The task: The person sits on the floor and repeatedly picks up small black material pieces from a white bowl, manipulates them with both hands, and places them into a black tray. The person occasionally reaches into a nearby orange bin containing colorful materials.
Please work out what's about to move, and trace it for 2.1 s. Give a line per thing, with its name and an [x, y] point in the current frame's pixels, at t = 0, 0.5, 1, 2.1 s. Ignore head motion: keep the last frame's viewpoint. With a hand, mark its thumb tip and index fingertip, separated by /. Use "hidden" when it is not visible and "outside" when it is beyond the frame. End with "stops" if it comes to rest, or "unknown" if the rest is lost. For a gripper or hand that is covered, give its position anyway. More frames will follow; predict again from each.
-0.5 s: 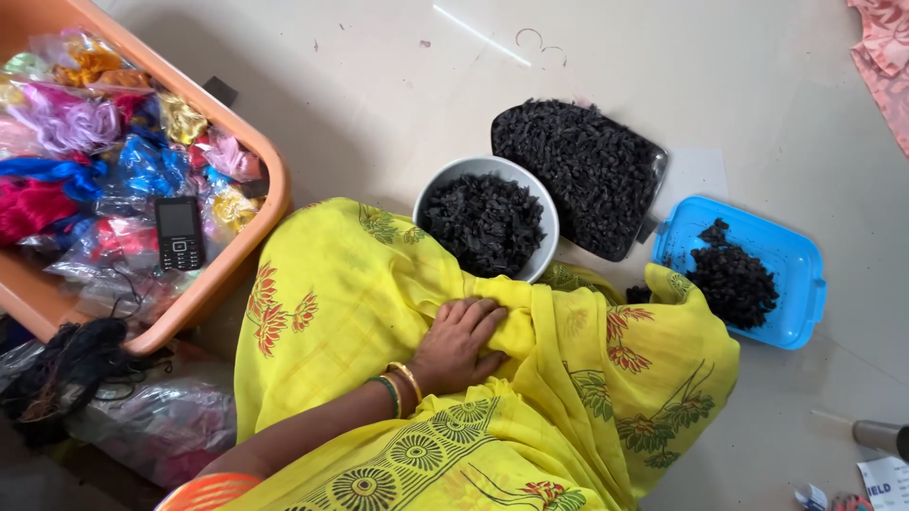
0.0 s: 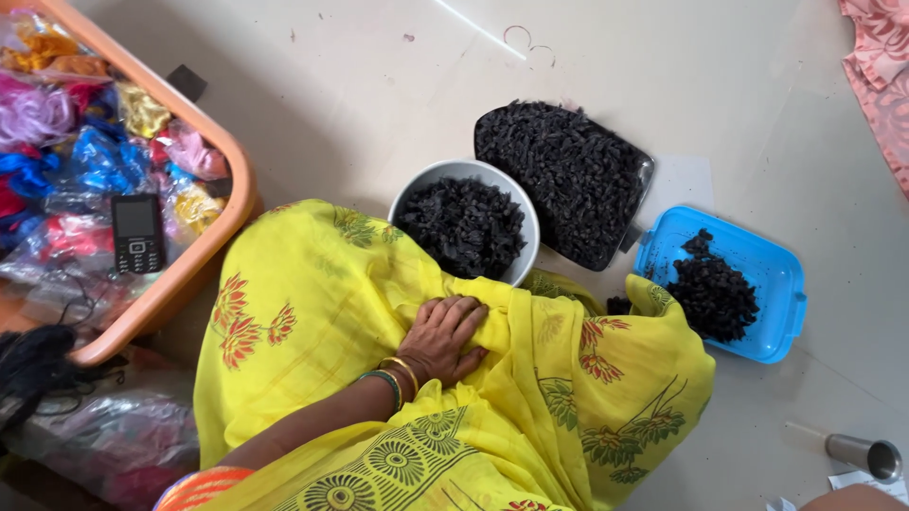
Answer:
left hand: [483, 352]/[483, 306] [469, 351]/[472, 306] [458, 356]/[472, 319] [474, 365]/[484, 330]

